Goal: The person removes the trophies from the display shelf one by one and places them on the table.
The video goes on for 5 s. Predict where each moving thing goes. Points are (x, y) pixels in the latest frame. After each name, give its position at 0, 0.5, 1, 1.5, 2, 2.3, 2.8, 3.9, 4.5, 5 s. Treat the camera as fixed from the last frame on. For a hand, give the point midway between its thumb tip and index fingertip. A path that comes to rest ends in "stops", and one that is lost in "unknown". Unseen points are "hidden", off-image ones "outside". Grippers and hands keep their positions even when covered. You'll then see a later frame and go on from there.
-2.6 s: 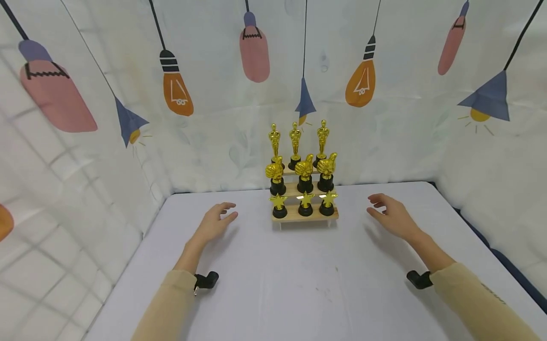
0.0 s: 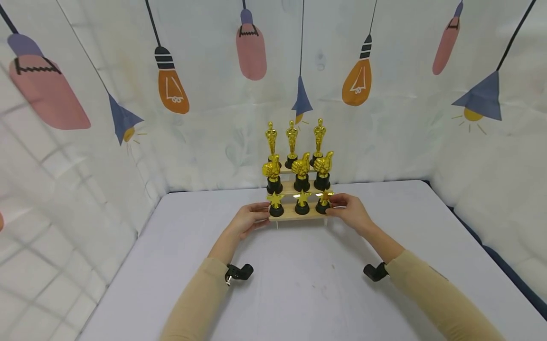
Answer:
gold star trophy: (323, 203) (324, 202) (325, 203) (326, 204) (326, 207) (321, 212) (308, 227) (289, 235) (281, 235) (279, 236)
right hand: (321, 206) (317, 207) (317, 207) (321, 208) (320, 213) (315, 219) (302, 235) (281, 243) (273, 242) (272, 243)

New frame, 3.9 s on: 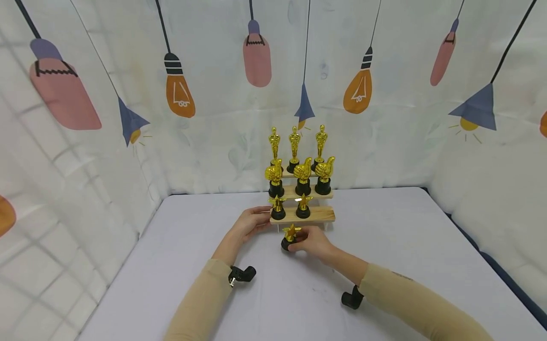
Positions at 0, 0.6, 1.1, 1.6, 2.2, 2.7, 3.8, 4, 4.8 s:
right hand: (282, 245) (274, 245) (273, 245) (274, 244) (277, 245) (285, 238) (304, 210) (302, 209) (297, 212)

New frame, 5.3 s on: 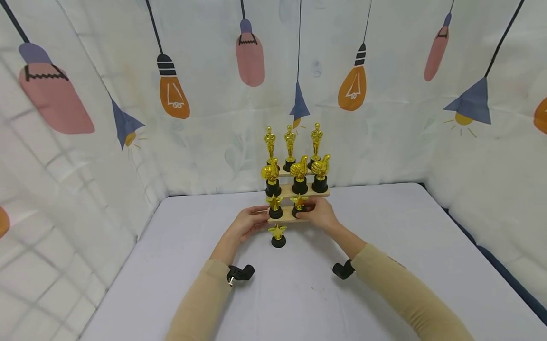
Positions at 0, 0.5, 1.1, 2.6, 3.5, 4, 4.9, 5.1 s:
gold star trophy: (298, 207) (299, 207) (301, 210) (298, 233) stops
right hand: (292, 211) (292, 212) (294, 216) (291, 239) (289, 241) (289, 239) (295, 230) (294, 223)

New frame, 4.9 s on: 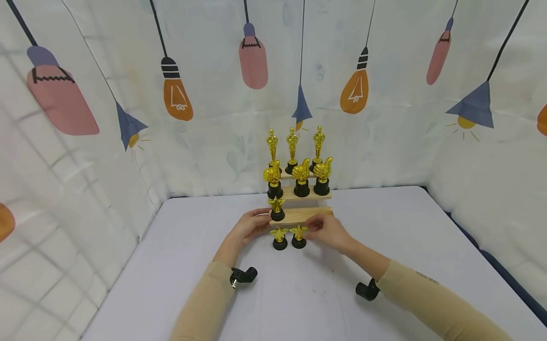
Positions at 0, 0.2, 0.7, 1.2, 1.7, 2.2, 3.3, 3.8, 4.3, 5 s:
gold star trophy: (277, 209) (277, 209) (277, 209) (277, 209) (277, 209) (277, 209) (286, 212) (289, 211) (291, 211) (302, 211)
right hand: (297, 232) (296, 225) (290, 214) (284, 211) (276, 211) (272, 212) (281, 215) (281, 216) (282, 216) (296, 216)

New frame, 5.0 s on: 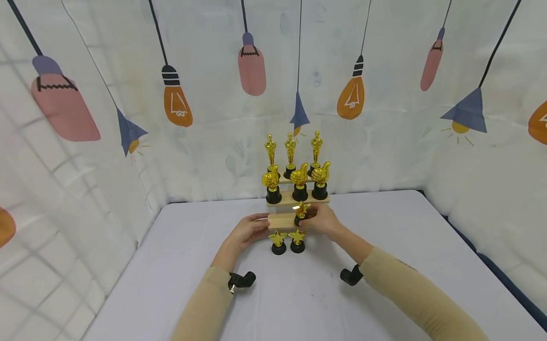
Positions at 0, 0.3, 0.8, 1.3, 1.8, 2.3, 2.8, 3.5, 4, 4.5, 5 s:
gold star trophy: (301, 215) (306, 217) (314, 221) (319, 225) (318, 234) (318, 238) stops
right hand: (294, 219) (300, 222) (308, 226) (312, 231) (312, 240) (312, 245) (310, 247) (310, 246) (323, 240) (328, 215) (326, 199)

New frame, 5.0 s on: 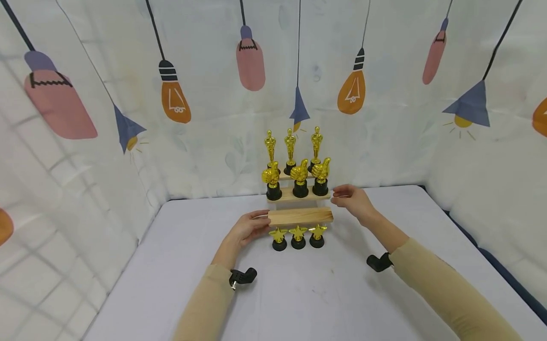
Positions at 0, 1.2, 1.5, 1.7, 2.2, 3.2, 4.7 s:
gold thumbs-up trophy: (320, 178) (320, 178) (320, 177) (320, 177) (322, 178) (329, 184) (323, 199)
right hand: (326, 195) (318, 183) (316, 182) (315, 182) (316, 183) (324, 189) (316, 206)

